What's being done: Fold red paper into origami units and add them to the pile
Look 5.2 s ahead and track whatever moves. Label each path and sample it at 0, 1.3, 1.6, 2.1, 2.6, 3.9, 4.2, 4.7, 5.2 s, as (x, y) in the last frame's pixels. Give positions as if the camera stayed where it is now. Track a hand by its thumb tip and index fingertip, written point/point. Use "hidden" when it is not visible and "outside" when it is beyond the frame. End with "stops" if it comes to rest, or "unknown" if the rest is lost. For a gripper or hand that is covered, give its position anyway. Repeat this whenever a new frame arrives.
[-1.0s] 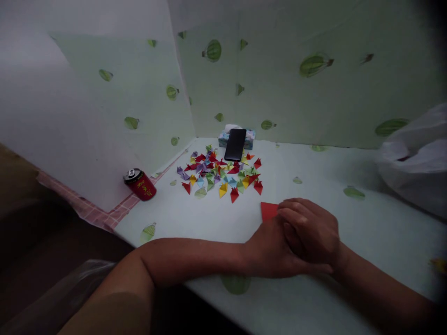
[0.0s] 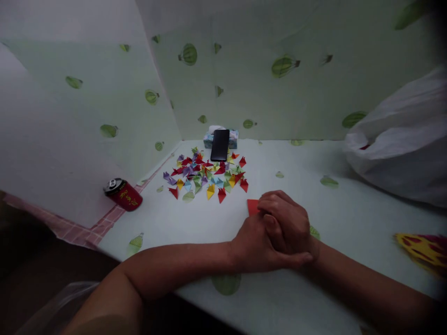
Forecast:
right hand: (266, 213)/(258, 214) (262, 208)/(249, 194) (262, 218)/(247, 199) (263, 222)/(248, 203) (259, 214)/(249, 203) (260, 222)/(248, 205) (259, 221)/(248, 207) (258, 215)/(248, 205) (245, 234)/(237, 219)

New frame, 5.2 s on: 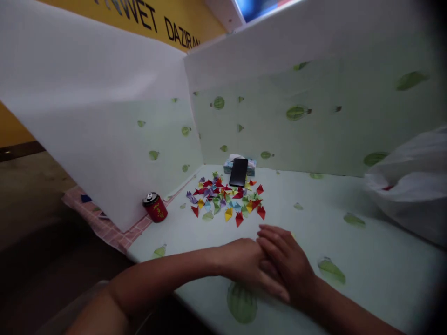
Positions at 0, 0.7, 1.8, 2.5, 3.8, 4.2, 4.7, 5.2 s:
left hand: (291, 306)/(272, 287) (192, 212)/(190, 206) (189, 212)/(193, 211) (190, 212)/(192, 214) (191, 213)/(191, 208) (184, 204)/(187, 203) (225, 225)/(228, 225) (283, 241)/(271, 246)
right hand: (262, 256)/(255, 241) (242, 296)/(251, 300) (245, 289)/(252, 298) (243, 286)/(251, 297) (242, 287)/(252, 296) (242, 286)/(251, 295) (248, 301)/(253, 304) (256, 279)/(264, 289)

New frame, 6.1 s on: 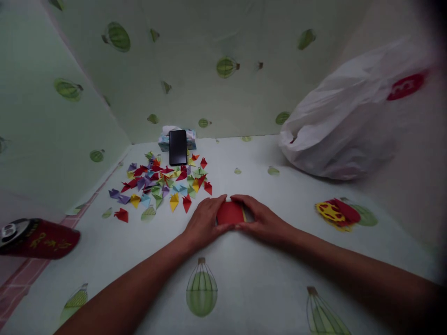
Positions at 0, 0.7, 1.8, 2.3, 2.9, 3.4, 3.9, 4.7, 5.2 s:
red square paper sheet: (230, 214) (230, 214) (230, 214) (232, 217) (232, 216) (234, 214) (237, 224) (239, 225) (243, 224)
left hand: (232, 226)/(228, 197) (232, 236)/(228, 201) (231, 229)/(232, 208) (229, 228)/(231, 208) (227, 222)/(227, 216) (221, 213)/(221, 217) (234, 222)/(227, 217) (225, 221)/(229, 223) (226, 223)/(236, 218)
right hand: (233, 227)/(230, 200) (237, 232)/(231, 202) (239, 229)/(233, 202) (240, 229)/(234, 202) (239, 227)/(234, 204) (245, 219)/(240, 200) (245, 217)/(251, 224) (251, 223)/(248, 222) (252, 220)/(253, 218)

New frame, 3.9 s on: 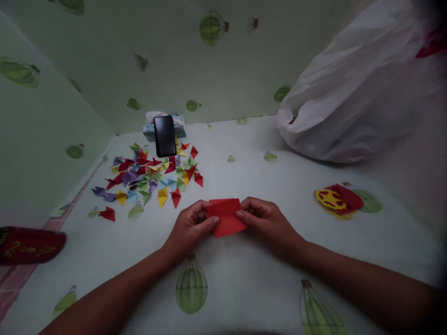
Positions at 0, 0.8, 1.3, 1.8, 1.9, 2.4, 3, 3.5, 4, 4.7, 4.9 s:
left hand: (222, 219)/(215, 213) (212, 218)/(217, 220) (214, 220)/(224, 215) (218, 217)/(220, 218) (215, 217)/(220, 217) (214, 220)/(224, 214) (217, 220)/(213, 228) (219, 222)/(212, 226) (220, 221)/(207, 226) (219, 220)/(208, 225) (220, 219)/(208, 219)
right hand: (235, 212)/(241, 219) (241, 218)/(238, 218) (242, 215)/(243, 213) (236, 218)/(234, 215) (238, 219)/(234, 220) (242, 221)/(230, 215) (239, 222)/(245, 229) (238, 222)/(249, 229) stops

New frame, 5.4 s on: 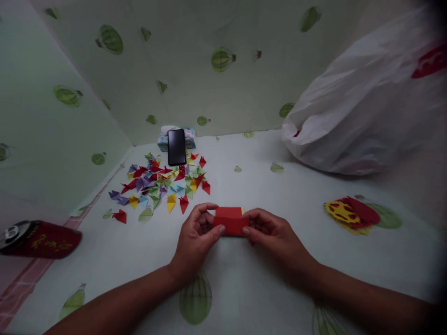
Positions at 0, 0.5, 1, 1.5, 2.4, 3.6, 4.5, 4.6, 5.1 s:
red square paper sheet: (231, 226) (231, 226) (233, 228) (232, 228) (232, 243) (235, 244) (239, 240) (239, 238) (235, 243)
left hand: (225, 224)/(216, 208) (226, 222)/(220, 229) (226, 224)/(221, 228) (224, 221)/(222, 228) (232, 233)/(230, 240) (237, 239)/(226, 244) (238, 239)/(226, 246) (237, 238)/(226, 246) (235, 234)/(227, 244)
right hand: (242, 228)/(241, 224) (242, 228)/(245, 228) (241, 225)/(245, 229) (242, 225)/(247, 229) (239, 235)/(243, 238) (235, 238)/(245, 246) (239, 232)/(243, 246) (240, 229)/(243, 244) (235, 237)/(249, 249)

